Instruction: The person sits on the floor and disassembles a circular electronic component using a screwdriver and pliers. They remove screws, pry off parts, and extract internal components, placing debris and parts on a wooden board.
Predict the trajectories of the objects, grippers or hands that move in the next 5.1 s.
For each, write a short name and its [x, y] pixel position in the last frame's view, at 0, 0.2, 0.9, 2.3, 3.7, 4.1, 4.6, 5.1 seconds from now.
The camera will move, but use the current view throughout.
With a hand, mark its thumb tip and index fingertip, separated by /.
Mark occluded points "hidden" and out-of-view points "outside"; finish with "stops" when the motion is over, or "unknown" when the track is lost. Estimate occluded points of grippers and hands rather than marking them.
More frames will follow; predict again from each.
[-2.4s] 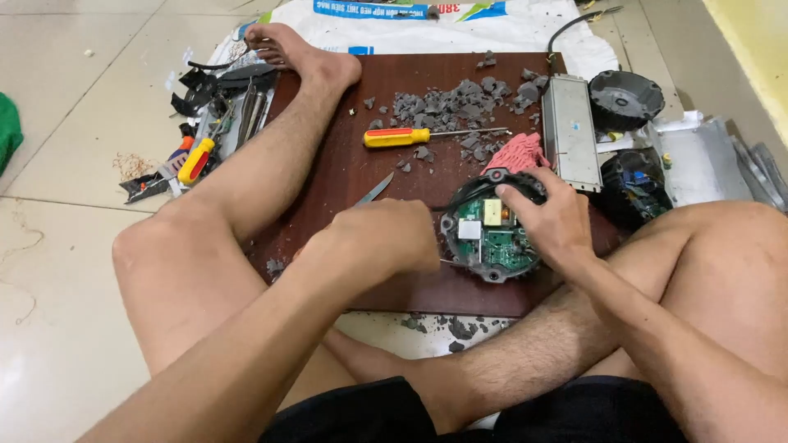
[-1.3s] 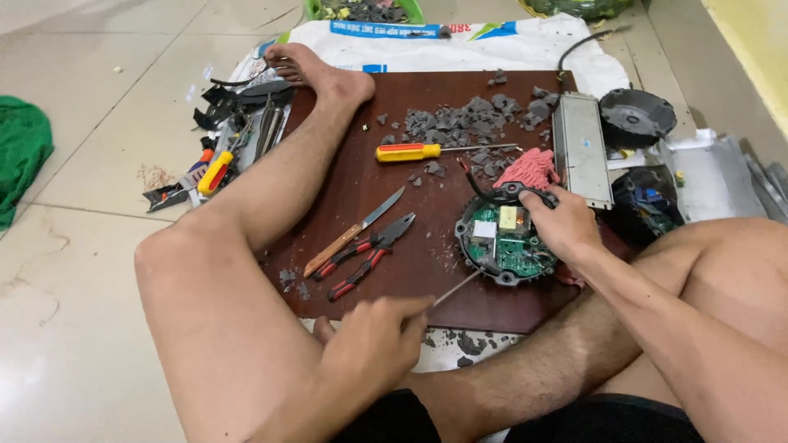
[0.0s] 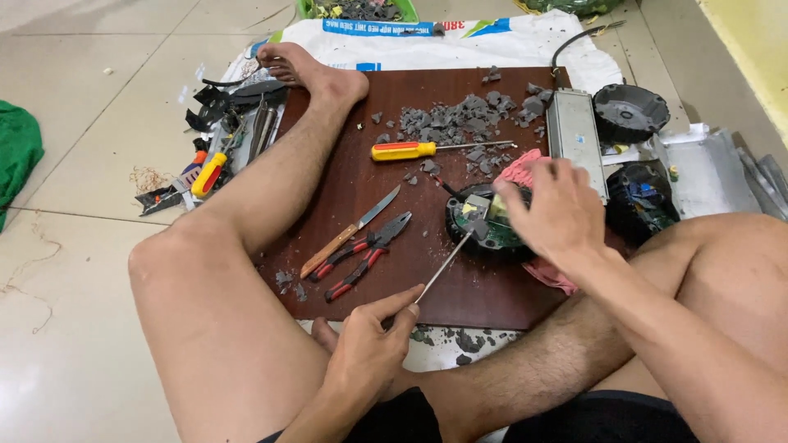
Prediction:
round black housing with circuit board: [490, 224] [485, 222] [497, 230] [498, 212] [467, 222] [492, 224] [483, 229] [492, 229]
blue-handled screwdriver: [421, 295] [416, 297] hidden [424, 282] [428, 214] [415, 216] [403, 217] [403, 267]
pink cloth: [522, 171] [522, 171] [522, 171] [522, 171] [521, 229] [541, 238] [544, 227] [541, 207]
left hand: [413, 308]/[426, 300] [408, 311]/[420, 302] [426, 230]/[405, 219] [411, 295]/[424, 281] [394, 228]/[405, 234] [431, 239]/[430, 235] [385, 217]/[398, 221] [397, 272]/[408, 256]
right hand: [499, 181]/[532, 168] [469, 233]/[470, 214] [474, 239]/[475, 230] [482, 233]/[486, 216] [455, 215]/[459, 213] [433, 211]/[423, 212] [455, 217]/[463, 222] [486, 216]/[485, 217]

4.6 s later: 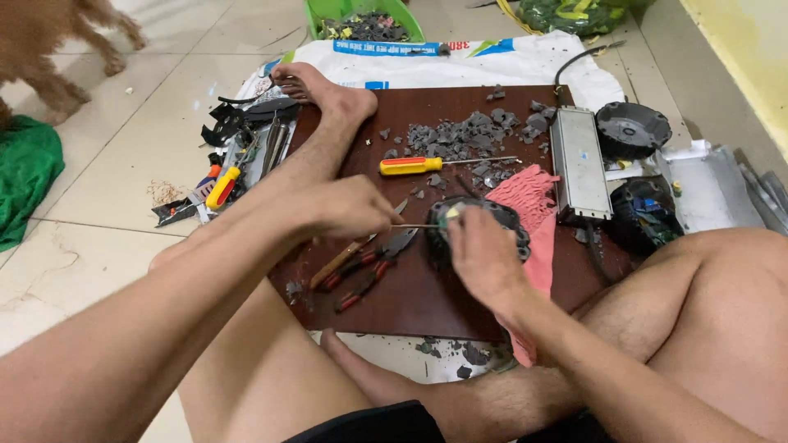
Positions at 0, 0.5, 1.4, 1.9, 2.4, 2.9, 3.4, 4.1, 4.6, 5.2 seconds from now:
round black housing with circuit board: [477, 236] [486, 236] [501, 239] [520, 244] [519, 247] [515, 255] [498, 252] [516, 265] [514, 257] [489, 249]
blue-handled screwdriver: [396, 225] [398, 275] [415, 282] hidden hidden hidden [337, 242] [422, 239] stops
pink cloth: [532, 234] [529, 215] [534, 292] stops
left hand: [380, 225]/[393, 229] [392, 279]/[402, 263] [408, 287]/[419, 268] [469, 230]/[457, 225] [451, 253]/[451, 264] [439, 271]/[451, 276] [337, 252]/[341, 253] [502, 259]/[514, 231] [489, 270]/[497, 244] [470, 231]/[454, 247]
right hand: [449, 225]/[457, 229] [479, 223]/[479, 224] [464, 240]/[503, 212] [491, 244]/[518, 215] [497, 242]/[523, 224] [493, 266]/[512, 236] [476, 267]/[492, 231] [496, 282]/[510, 250] [504, 281]/[512, 255] [463, 245]/[484, 225]

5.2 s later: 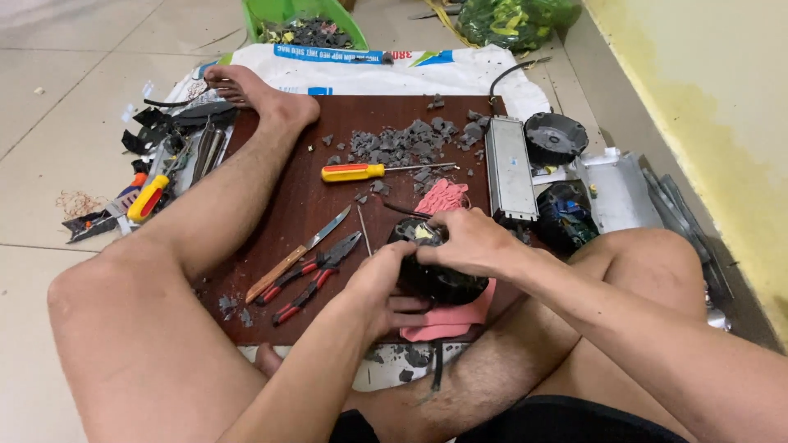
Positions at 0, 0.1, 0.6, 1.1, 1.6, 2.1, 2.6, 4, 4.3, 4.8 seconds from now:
round black housing with circuit board: [435, 261] [434, 260] [426, 265] [429, 269] [431, 258] [427, 259] [414, 260] [412, 261] [410, 253] [438, 246]
left hand: [415, 244]/[403, 259] [414, 236]/[403, 256] [414, 263]/[394, 267] [419, 266]/[401, 269] [427, 252]/[405, 255] [412, 256]/[392, 252] [400, 258]/[376, 257] [392, 257]/[376, 254] [369, 257]/[355, 249] [309, 270]/[305, 256]
right hand: [410, 258]/[431, 237] [408, 255]/[428, 237] [419, 269]/[441, 235] [444, 271]/[449, 233] [438, 254]/[448, 231] [422, 243]/[437, 227] [447, 279]/[447, 269] [439, 274]/[442, 275] [465, 239]/[467, 244] [471, 220]/[477, 243]

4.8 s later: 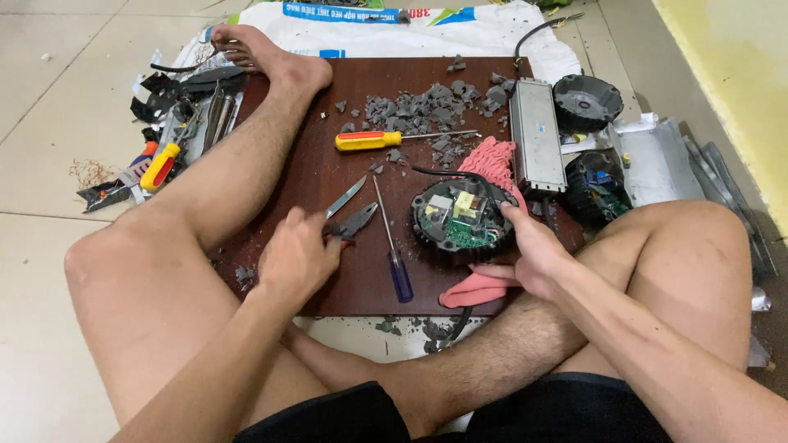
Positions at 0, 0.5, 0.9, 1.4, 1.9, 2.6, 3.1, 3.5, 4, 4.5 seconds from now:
round black housing with circuit board: [463, 221] [461, 222] [461, 224] [457, 223] [461, 227] [461, 226] [453, 238] [449, 243] [442, 222] [457, 221]
red and black pliers: [335, 236] [339, 243] [347, 233] [376, 245] [397, 251] [405, 256] [442, 306] [468, 317] [454, 300] [422, 266]
wooden-handled knife: [327, 214] [314, 223] [333, 216] [315, 225] stops
left hand: [329, 245]/[324, 230] [330, 269]/[306, 249] [323, 243]/[312, 233] [408, 268]/[397, 262] [438, 265]/[425, 271] [430, 271]/[422, 273] [458, 291]/[447, 313] [480, 286]/[485, 315] [452, 237]/[462, 257] [424, 212]/[439, 233]
right hand: [500, 195]/[504, 219] [508, 201]/[503, 220] [507, 195]/[502, 216] [489, 204]/[495, 230] [495, 205]/[500, 230] [490, 202]/[498, 228] [493, 212]/[498, 229] [505, 218]/[497, 235] [490, 222]/[479, 240] [493, 215]/[492, 231]

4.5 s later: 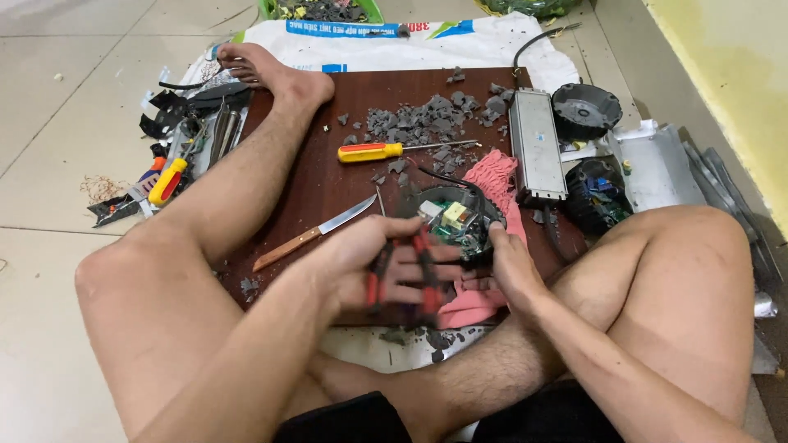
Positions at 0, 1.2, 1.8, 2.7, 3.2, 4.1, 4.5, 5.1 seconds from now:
round black housing with circuit board: [454, 225] [443, 239] [463, 240] [470, 260] [476, 264] [484, 264] [484, 263] [491, 260]
left hand: [419, 217]/[434, 237] [406, 220]/[395, 232] [423, 212]/[409, 226] [428, 213]/[431, 227] [445, 207]/[449, 213] [462, 233]/[451, 214] [469, 227]/[462, 212] [471, 216]/[474, 203]
right hand: [489, 219]/[489, 235] [426, 232]/[430, 222] [440, 238]/[441, 224] [456, 232]/[468, 224] [458, 239]/[472, 229] [473, 239]/[482, 219] [482, 246]/[488, 230] [482, 249]/[488, 223]

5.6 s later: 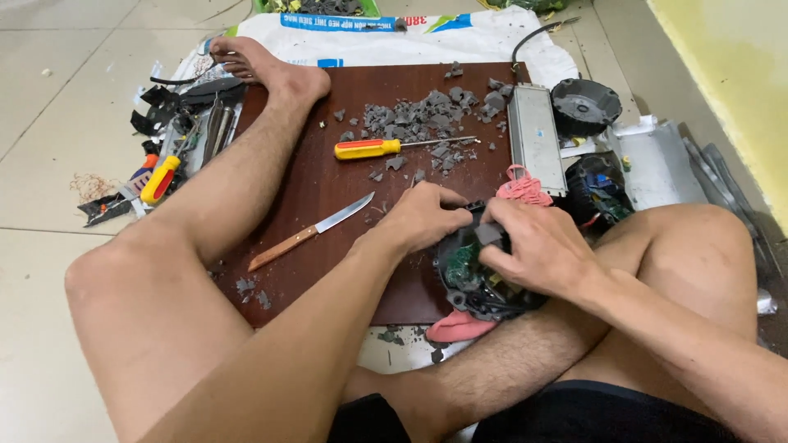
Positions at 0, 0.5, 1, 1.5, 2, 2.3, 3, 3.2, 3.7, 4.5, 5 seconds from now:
round black housing with circuit board: [488, 263] [485, 262] [483, 259] [470, 258] [465, 273] [466, 280] [460, 281] [461, 284] [463, 281] [478, 269] [471, 272]
left hand: [471, 218]/[467, 206] [467, 223]/[465, 216] [473, 217]/[470, 213] [457, 226]/[440, 221] [446, 229]/[480, 204] [455, 236]/[486, 221] [441, 232]/[449, 222] [438, 236]/[459, 226] [440, 242]/[454, 219] [453, 252]/[443, 218] [443, 239]/[429, 226]
right hand: [488, 252]/[494, 224] [479, 254]/[483, 228] [477, 256]/[485, 224] [472, 264]/[475, 234] [464, 284]/[454, 251] [458, 308]/[462, 263] [432, 280]/[461, 267] [440, 300]/[456, 259] [454, 301]/[448, 252] [477, 229]/[498, 243] [452, 257]/[481, 250]

